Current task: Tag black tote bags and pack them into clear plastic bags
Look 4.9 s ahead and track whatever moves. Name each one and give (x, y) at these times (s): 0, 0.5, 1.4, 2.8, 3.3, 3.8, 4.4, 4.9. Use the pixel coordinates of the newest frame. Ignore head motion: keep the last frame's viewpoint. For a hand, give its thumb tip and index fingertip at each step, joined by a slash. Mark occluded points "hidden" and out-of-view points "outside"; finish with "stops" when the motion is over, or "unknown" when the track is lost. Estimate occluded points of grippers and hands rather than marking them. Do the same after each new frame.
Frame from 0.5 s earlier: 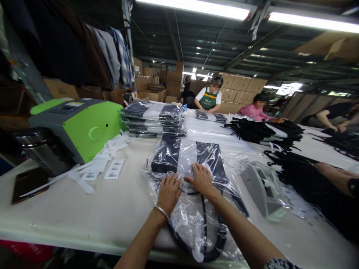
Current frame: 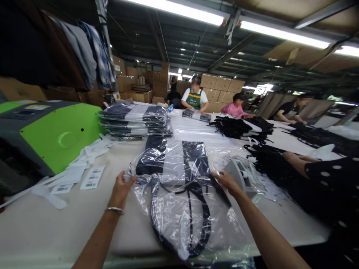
clear plastic bag of black totes: (177, 188) (171, 186) (169, 193) (176, 203) (179, 197) (178, 194) (172, 192) (167, 191)
left hand: (137, 174)/(125, 170) (139, 161)/(129, 151) outside/(210, 235) unknown
right hand: (212, 171)/(218, 171) (197, 180)/(199, 183) (222, 251)/(224, 255) outside outside outside outside unknown

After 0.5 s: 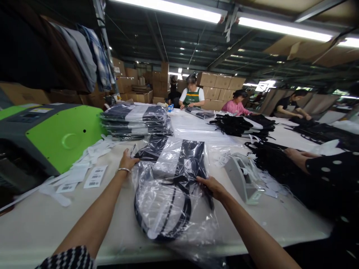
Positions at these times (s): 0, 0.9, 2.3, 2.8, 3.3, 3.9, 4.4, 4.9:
clear plastic bag of black totes: (171, 185) (170, 192) (175, 199) (178, 194) (177, 192) (172, 190) (168, 190) (171, 192)
left hand: (140, 161)/(130, 151) (203, 268)/(210, 232) unknown
right hand: (197, 178)/(199, 182) (221, 247)/(224, 251) (215, 268)/outside outside (214, 264)/outside (207, 267)/outside unknown

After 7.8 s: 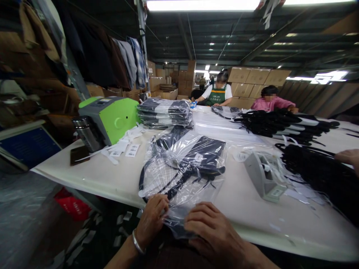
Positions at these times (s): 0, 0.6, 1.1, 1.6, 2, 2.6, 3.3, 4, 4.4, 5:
clear plastic bag of black totes: (183, 169) (183, 170) (183, 170) (182, 170) (183, 170) (183, 171) (183, 168) (181, 161) (181, 161) (179, 163)
left hand: (167, 209)/(168, 213) (165, 210)/(168, 212) (169, 209)/(167, 213) (169, 212)/(172, 210) (179, 226)/(182, 227) (199, 230)/(206, 214) (197, 256)/(194, 195) (172, 188)/(170, 198) (166, 181)/(166, 178) (175, 157)/(177, 157)
right hand: (192, 235)/(188, 233) (184, 241)/(182, 235) (184, 252)/(180, 239) (201, 214)/(194, 211) (201, 209)/(193, 208) (200, 208)/(195, 210) (200, 209)/(193, 210) (190, 171)/(190, 180) (178, 157)/(180, 162) (177, 160)/(178, 162)

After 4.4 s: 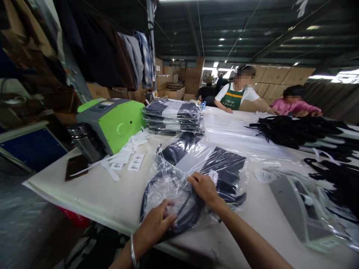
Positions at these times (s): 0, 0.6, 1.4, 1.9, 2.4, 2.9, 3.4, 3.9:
left hand: (175, 215)/(175, 206) (186, 176)/(187, 176) (181, 175)/(180, 176) (181, 175)/(179, 177) (181, 175)/(179, 177) (181, 175)/(179, 178) (181, 175)/(179, 177) (181, 175)/(179, 175)
right hand: (189, 177)/(191, 182) (188, 180)/(189, 182) (198, 187)/(199, 186) (275, 211)/(276, 204) (327, 217)/(321, 224) unknown

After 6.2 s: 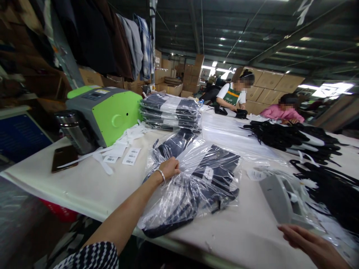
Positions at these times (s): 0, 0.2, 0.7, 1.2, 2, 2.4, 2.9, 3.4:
clear plastic bag of black totes: (188, 181) (187, 181) (183, 181) (181, 181) (181, 178) (184, 180) (189, 182) (189, 179)
left hand: (178, 171)/(176, 171) (177, 171)/(176, 170) (175, 170)/(177, 168) (174, 169)/(175, 167) (150, 157)/(146, 152) (152, 193)/(149, 180) (168, 178)/(173, 170) (184, 172)/(177, 174)

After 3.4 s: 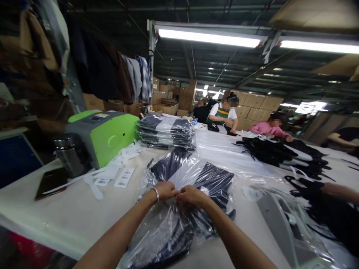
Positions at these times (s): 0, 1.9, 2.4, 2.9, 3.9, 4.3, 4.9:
white barcode label sheet: (124, 178) (124, 178) (127, 172) (121, 168) (167, 206) (166, 207) (160, 211)
left hand: (178, 193)/(171, 197) (84, 191)/(85, 182) (128, 176)/(124, 175) (124, 172)/(126, 172) (168, 207)/(170, 208) (166, 211)/(163, 202) (162, 199)/(161, 194)

